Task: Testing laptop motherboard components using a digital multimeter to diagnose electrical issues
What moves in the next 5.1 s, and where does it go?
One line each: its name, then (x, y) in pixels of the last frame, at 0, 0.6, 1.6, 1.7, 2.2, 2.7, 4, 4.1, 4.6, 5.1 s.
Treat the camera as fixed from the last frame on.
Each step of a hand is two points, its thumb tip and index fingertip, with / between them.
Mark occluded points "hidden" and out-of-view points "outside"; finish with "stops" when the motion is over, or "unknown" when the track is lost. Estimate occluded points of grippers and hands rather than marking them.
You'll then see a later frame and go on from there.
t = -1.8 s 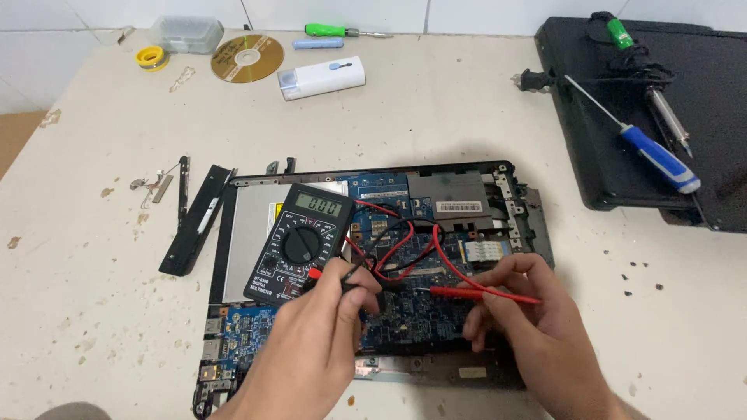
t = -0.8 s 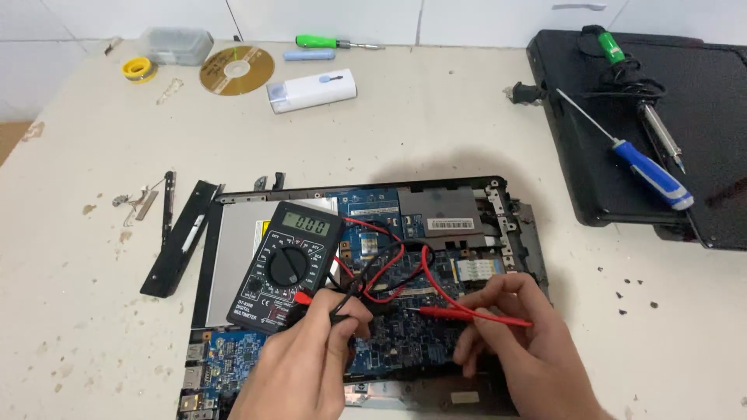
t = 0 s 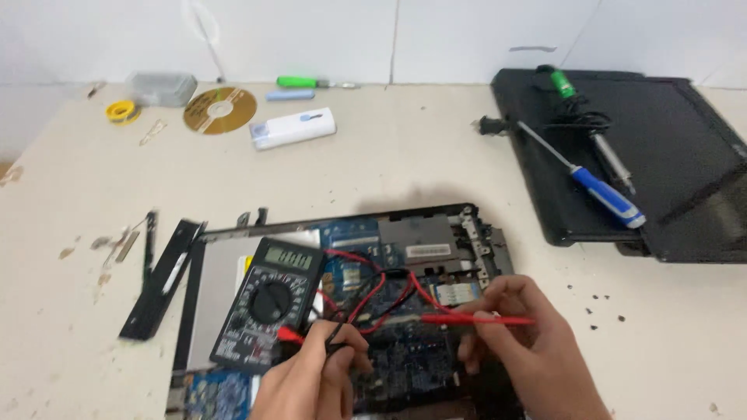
black multimeter probe: (355, 345) (373, 363) (385, 345) (384, 345) stops
left hand: (350, 345)/(367, 346) (378, 384)/(388, 361) (365, 352)/(384, 330) (361, 349)/(385, 332) (353, 346)/(380, 334) (346, 365)/(372, 341) (360, 353)/(370, 350) (357, 356)/(377, 345) (356, 357)/(373, 351) (363, 352)/(358, 348)
right hand: (481, 310)/(486, 309) (477, 322)/(482, 317) (488, 304)/(462, 318) (488, 306)/(463, 319) (485, 308)/(461, 323) stops

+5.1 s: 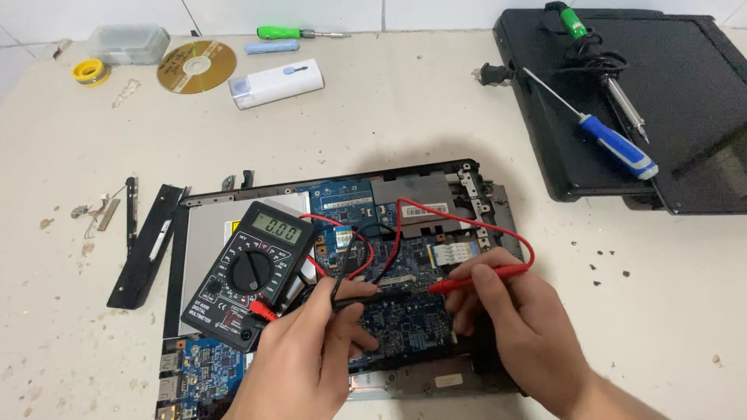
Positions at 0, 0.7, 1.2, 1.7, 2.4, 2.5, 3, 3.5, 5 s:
left hand: (352, 310)/(348, 306) (363, 303)/(378, 290) (363, 304)/(376, 292) (360, 303)/(374, 289) (361, 306)/(373, 293) (362, 312)/(371, 293) (358, 299)/(375, 288) (364, 303)/(378, 290) (363, 310)/(381, 293)

